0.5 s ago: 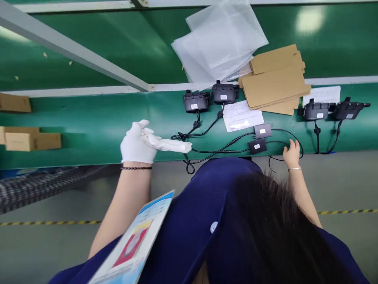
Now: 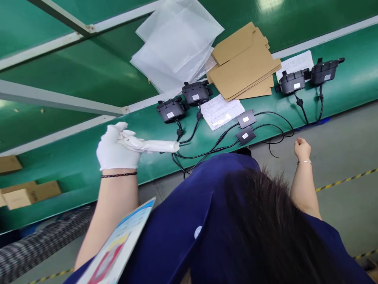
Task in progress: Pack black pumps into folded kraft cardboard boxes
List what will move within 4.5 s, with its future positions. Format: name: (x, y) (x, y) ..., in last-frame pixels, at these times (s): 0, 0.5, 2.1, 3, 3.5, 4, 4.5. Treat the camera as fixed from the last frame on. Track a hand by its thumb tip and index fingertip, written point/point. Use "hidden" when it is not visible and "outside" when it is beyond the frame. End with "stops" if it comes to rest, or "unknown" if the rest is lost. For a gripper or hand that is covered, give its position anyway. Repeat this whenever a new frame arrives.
loose white cloth glove: (152, 145) (149, 147) (156, 150) (162, 156) (165, 158) (167, 150) (169, 143)
small shiny label strip: hidden hidden hidden (217, 122) (221, 122) (224, 122) (227, 122)
left hand: (110, 128)/(124, 125) (107, 130)/(119, 126) (121, 134)/(130, 132) unknown
right hand: (296, 143)/(296, 139) (272, 146)/(274, 143) (277, 147)/(276, 148) (237, 127)/(238, 127) (227, 124)/(221, 115) (227, 123)/(225, 121) (231, 122)/(230, 123)

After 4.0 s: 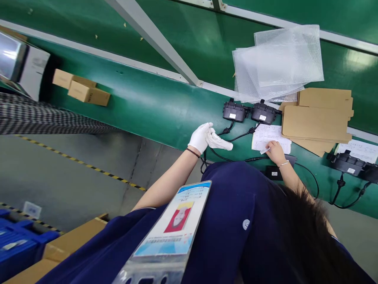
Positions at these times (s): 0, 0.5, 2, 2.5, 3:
loose white cloth glove: (215, 146) (221, 141) (210, 143) (220, 158) (235, 172)
small shiny label strip: (267, 151) (268, 151) (298, 145) (281, 165) (252, 176)
right hand: (267, 151)/(266, 147) (270, 152)/(269, 152) (288, 146)/(289, 147) (273, 164)/(273, 167) (265, 172)/(258, 183)

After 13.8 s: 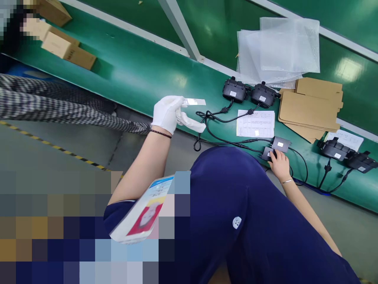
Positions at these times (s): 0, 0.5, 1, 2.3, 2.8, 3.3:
loose white cloth glove: (190, 122) (198, 125) (205, 128) (229, 133) (218, 118) hidden
small shiny label strip: (195, 102) (204, 105) (212, 109) (245, 123) (254, 125) (251, 113)
right hand: (270, 162)/(269, 153) (260, 155)/(260, 149) (251, 147)/(248, 144) (241, 121)/(244, 122) (250, 121)/(251, 124) (250, 111)/(251, 115)

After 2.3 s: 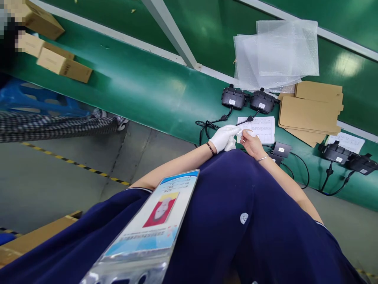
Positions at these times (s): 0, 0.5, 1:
loose white cloth glove: (231, 144) (219, 127) hidden
small shiny label strip: (246, 133) (255, 133) (252, 122)
left hand: (240, 129)/(240, 131) (231, 113)/(227, 111) unknown
right hand: (243, 132)/(245, 131) (251, 130)/(252, 132) (251, 120)/(252, 123)

